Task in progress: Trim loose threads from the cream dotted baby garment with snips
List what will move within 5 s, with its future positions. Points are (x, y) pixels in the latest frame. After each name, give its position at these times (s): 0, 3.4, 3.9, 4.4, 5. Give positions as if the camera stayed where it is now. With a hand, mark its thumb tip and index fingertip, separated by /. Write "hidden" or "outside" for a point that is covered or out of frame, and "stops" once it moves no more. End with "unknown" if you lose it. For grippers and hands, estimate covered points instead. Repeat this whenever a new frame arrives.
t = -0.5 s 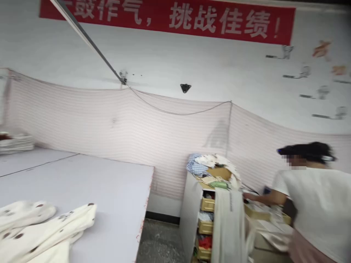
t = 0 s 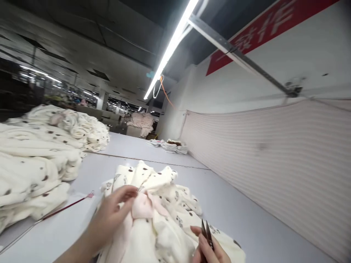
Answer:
black thread snips: hidden hidden (178, 223) (179, 231) (180, 242)
cream dotted baby garment: (159, 230) hidden (153, 222) (154, 227) (152, 219)

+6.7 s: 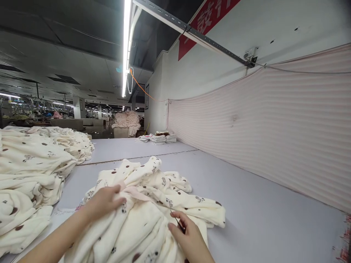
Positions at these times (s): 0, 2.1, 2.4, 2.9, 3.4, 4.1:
black thread snips: (180, 224) hidden (146, 213) (142, 216) (163, 212) (182, 238)
cream dotted baby garment: (140, 228) (130, 215) (130, 212) (127, 216) (126, 230) (130, 234)
left hand: (124, 195)/(120, 199) (126, 204)/(130, 208) (125, 195)/(126, 205) (129, 199)/(132, 206) (112, 190)/(121, 196) (107, 191)/(105, 195)

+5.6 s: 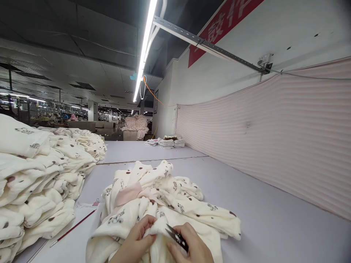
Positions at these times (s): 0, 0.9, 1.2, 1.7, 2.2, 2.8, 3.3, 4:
black thread snips: (178, 238) (176, 238) (176, 238) (175, 239) (169, 238) (174, 224) (180, 238) (174, 231)
left hand: (158, 236)/(160, 229) (156, 237)/(159, 229) (156, 238)/(159, 229) (157, 240)/(161, 234) (155, 242)/(161, 237) (162, 233)/(163, 233) (159, 219)/(157, 225) (157, 218)/(158, 222)
right hand: (171, 240)/(170, 233) (174, 238)/(169, 233) (175, 238)/(170, 233) (170, 238)/(164, 234) (170, 238)/(164, 232) (177, 234)/(169, 229) (171, 237)/(173, 240) (168, 229)/(165, 230)

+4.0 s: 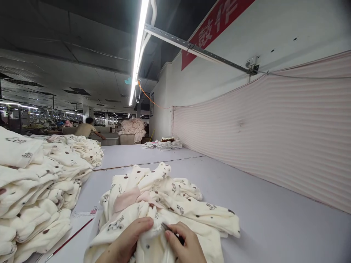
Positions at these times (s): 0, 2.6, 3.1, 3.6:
cream dotted baby garment: (144, 225) (152, 231) (147, 230) (150, 231)
left hand: (155, 221)/(157, 225) (176, 252)/(181, 246) (168, 250)/(170, 238) (165, 247)/(173, 246)

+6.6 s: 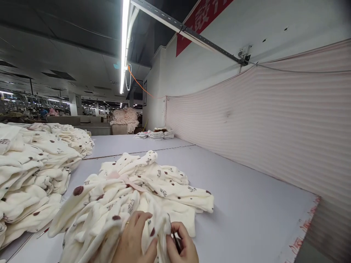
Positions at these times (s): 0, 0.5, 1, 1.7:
black thread snips: (177, 241) (176, 238) (176, 222) (168, 232)
left hand: (153, 236)/(155, 220) (151, 229)/(147, 228) (148, 224)/(155, 232) (144, 220)/(158, 220)
right hand: (167, 233)/(167, 235) (169, 239)/(167, 233) (180, 230)/(173, 223) (165, 234)/(162, 226)

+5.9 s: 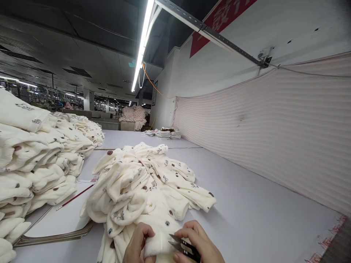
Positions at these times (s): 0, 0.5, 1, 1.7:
black thread snips: hidden (183, 232) (174, 238) (204, 236)

